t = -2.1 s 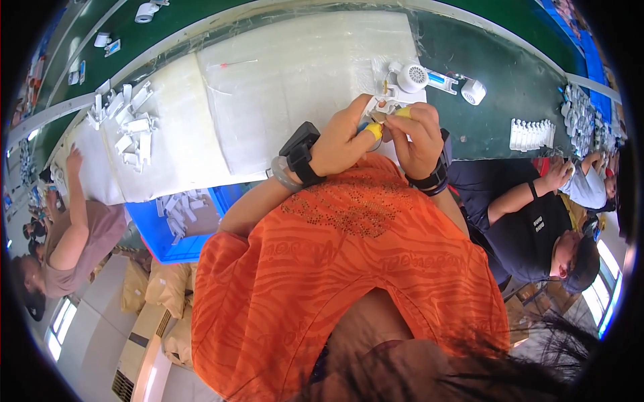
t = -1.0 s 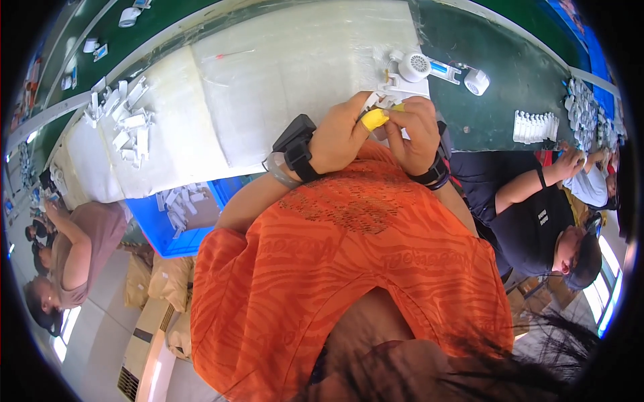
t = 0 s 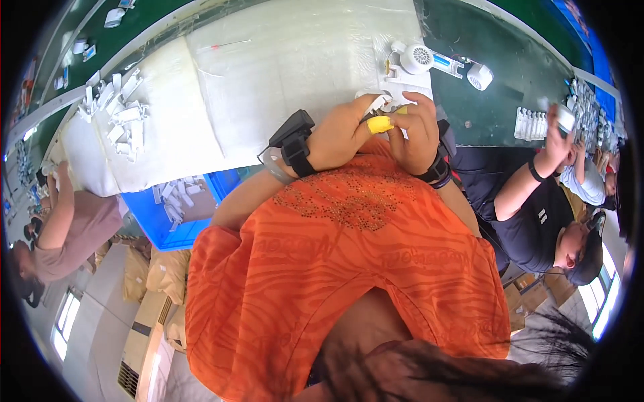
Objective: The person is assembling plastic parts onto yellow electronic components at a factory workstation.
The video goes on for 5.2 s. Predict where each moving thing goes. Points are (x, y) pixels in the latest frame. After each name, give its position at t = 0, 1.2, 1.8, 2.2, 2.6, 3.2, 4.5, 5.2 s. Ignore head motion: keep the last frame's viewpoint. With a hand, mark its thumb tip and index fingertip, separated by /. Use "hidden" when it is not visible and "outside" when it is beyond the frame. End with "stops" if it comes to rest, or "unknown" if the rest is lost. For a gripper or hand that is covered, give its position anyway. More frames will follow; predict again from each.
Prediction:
white mini fan assembly: (381, 105) outside (130, 2) stops
white mini fan assembly: (468, 72) (454, 68) (426, 91) (391, 102) (369, 104) (379, 95) (382, 98) (370, 90)
left hand: (374, 123)/(384, 103) outside (399, 95)/(413, 29) (381, 114)/(393, 93) (370, 86)/(386, 88) (367, 105)/(386, 89) (373, 106)/(383, 92) (367, 106)/(375, 92)
right hand: (388, 120)/(390, 117) (469, 61)/(472, 57) (436, 91)/(433, 86) (405, 106)/(403, 99) (407, 104)/(410, 94) (393, 111)/(397, 104) (384, 112)/(387, 107) (379, 113)/(378, 102)

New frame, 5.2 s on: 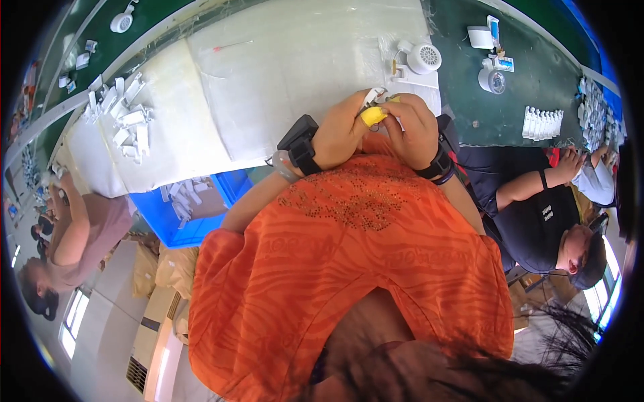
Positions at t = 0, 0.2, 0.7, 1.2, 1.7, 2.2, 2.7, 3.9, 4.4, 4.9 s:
white mini fan assembly: (375, 99) (376, 106) (380, 118) (380, 122) (336, 79) hidden hidden (122, 18) stops
white mini fan assembly: (422, 61) (422, 61) (422, 61) (422, 61) (422, 61) (404, 75) (394, 116) (389, 93) (392, 99) (392, 104)
left hand: (373, 110)/(381, 94) (376, 115)/(382, 97) (375, 126)/(381, 106) (377, 126)/(390, 106) (311, 47)/(324, 37) (266, 28)/(272, 7) (386, 114)/(392, 78) (375, 102)/(394, 81) (379, 109)/(400, 89) (391, 116)/(399, 92)
right hand: (386, 117)/(385, 106) (386, 120)/(386, 111) (390, 125)/(389, 120) (391, 132)/(389, 125) (411, 87)/(405, 72) (404, 67)/(408, 64) (416, 100)/(412, 102) (401, 105)/(407, 99) (400, 109)/(405, 102) (403, 110)/(407, 104)

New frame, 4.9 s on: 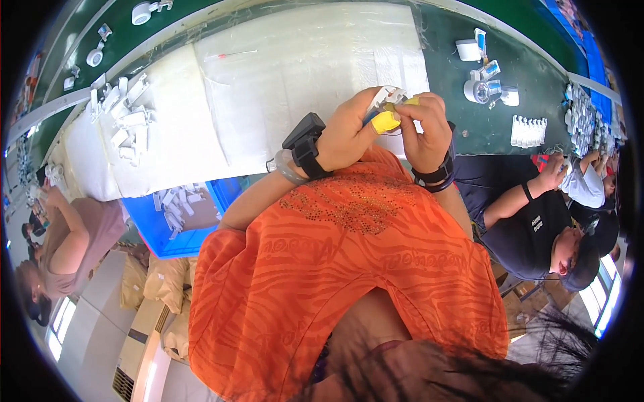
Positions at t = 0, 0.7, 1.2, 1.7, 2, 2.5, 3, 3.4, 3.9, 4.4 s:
white mini fan assembly: (388, 102) (387, 101) (388, 104) (391, 107) (366, 87) outside stops
white mini fan assembly: (508, 95) (508, 95) (508, 95) (508, 95) (508, 95) (508, 95) (514, 94) (478, 128) (441, 138) (395, 121)
left hand: (386, 119)/(393, 98) (381, 110)/(387, 100) (381, 119)/(388, 99) (377, 115)/(386, 108) (337, 70)/(346, 68) (218, 29)/(211, 18) (310, 58)/(319, 56) (337, 88)/(350, 85) (406, 126)/(416, 81) (379, 98)/(384, 95)
right hand: (396, 114)/(400, 108) (394, 115)/(396, 109) (392, 120)/(393, 112) (388, 122)/(390, 112) (394, 109)/(399, 95) (493, 107)/(494, 99) (490, 104)/(490, 98) (467, 118)/(467, 118) (426, 118)/(410, 118) (406, 124)/(411, 121)

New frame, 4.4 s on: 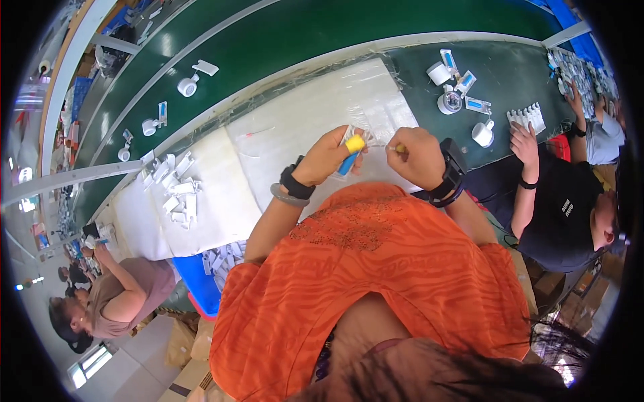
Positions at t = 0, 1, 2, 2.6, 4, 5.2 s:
white mini fan assembly: (354, 149) (366, 150) (361, 133) (274, 77) (194, 99) (194, 99)
white mini fan assembly: (442, 70) (442, 70) (442, 70) (442, 70) (368, 170) (347, 136)
white mini fan assembly: (453, 98) (453, 98) (453, 98) (454, 102) (372, 145) (346, 183)
left hand: (361, 141)/(367, 138) (371, 166)/(376, 138) (364, 150)/(370, 138) (251, 81)/(262, 80) (357, 174)/(360, 163) (317, 129)/(320, 118)
right hand: (391, 155)/(393, 151) (384, 159)/(384, 153) (378, 157)/(377, 151) (455, 93)/(461, 89) (383, 157)/(385, 157) (362, 182)/(361, 179)

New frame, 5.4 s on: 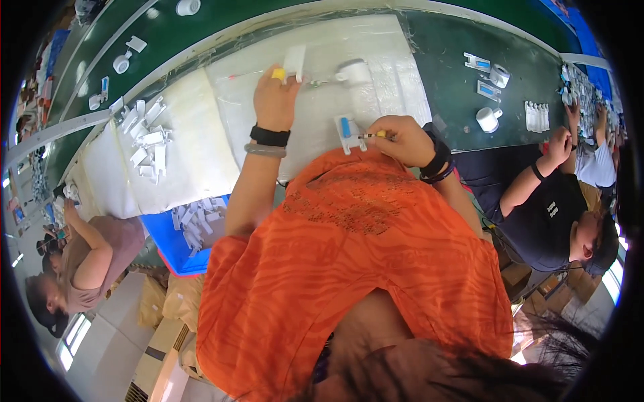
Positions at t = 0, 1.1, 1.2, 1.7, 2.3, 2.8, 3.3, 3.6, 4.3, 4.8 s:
white mini fan assembly: (332, 70) (317, 70) (317, 70) (317, 70) (317, 70) (317, 70) (317, 70) (317, 70) (304, 60) (304, 62)
white mini fan assembly: (351, 134) (361, 111) (364, 107) (374, 107) (374, 114) (377, 116) (374, 116) (352, 102) hidden hidden
left hand: (291, 81)/(288, 67) (363, 105)/(372, 95) (364, 111)/(373, 96) (370, 128)/(381, 101) (380, 131)/(384, 108) (379, 130)/(386, 109) (376, 122)/(387, 110) (341, 81)/(354, 82) (278, 70)/(265, 54) (296, 104)/(284, 84)
right hand: (371, 143)/(368, 138) (392, 114)/(394, 104) (391, 117)/(392, 106) (388, 123)/(390, 114) (391, 127)/(392, 118) (390, 130)/(392, 123) (385, 131)/(388, 124) (377, 121)/(380, 104) (360, 125)/(354, 114) (314, 85)/(304, 80)

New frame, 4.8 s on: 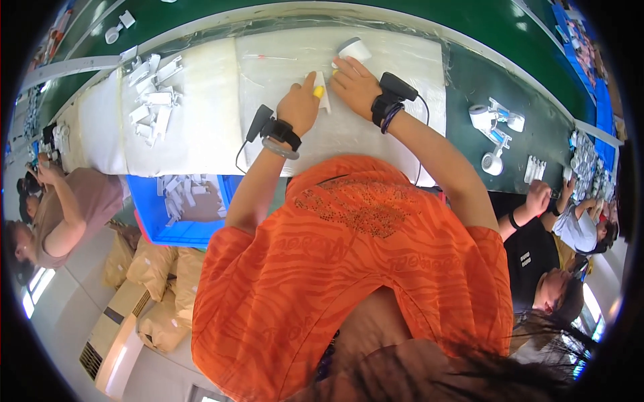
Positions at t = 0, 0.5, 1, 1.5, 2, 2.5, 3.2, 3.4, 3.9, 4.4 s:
white mini fan assembly: (340, 64) (357, 74) (367, 126) (375, 180) (326, 209) (298, 217) (289, 230) (299, 240) (387, 214) (431, 174)
left hand: (319, 103)/(311, 78) (334, 122)/(335, 115) (357, 153)/(356, 148) (360, 183)/(357, 169) (318, 200)/(325, 186) (298, 204)/(306, 194) (299, 223)/(305, 204) (318, 233)/(325, 212) (375, 215)/(392, 190) (409, 181)/(425, 156)
right hand: (342, 89)/(334, 81) (347, 108)/(349, 108) (361, 143)/(366, 133) (370, 147)/(374, 147) (344, 190)/(346, 189) (307, 201)/(301, 196) (319, 218)/(312, 217) (336, 230)/(331, 233) (393, 208)/(397, 211) (424, 174)/(434, 174)

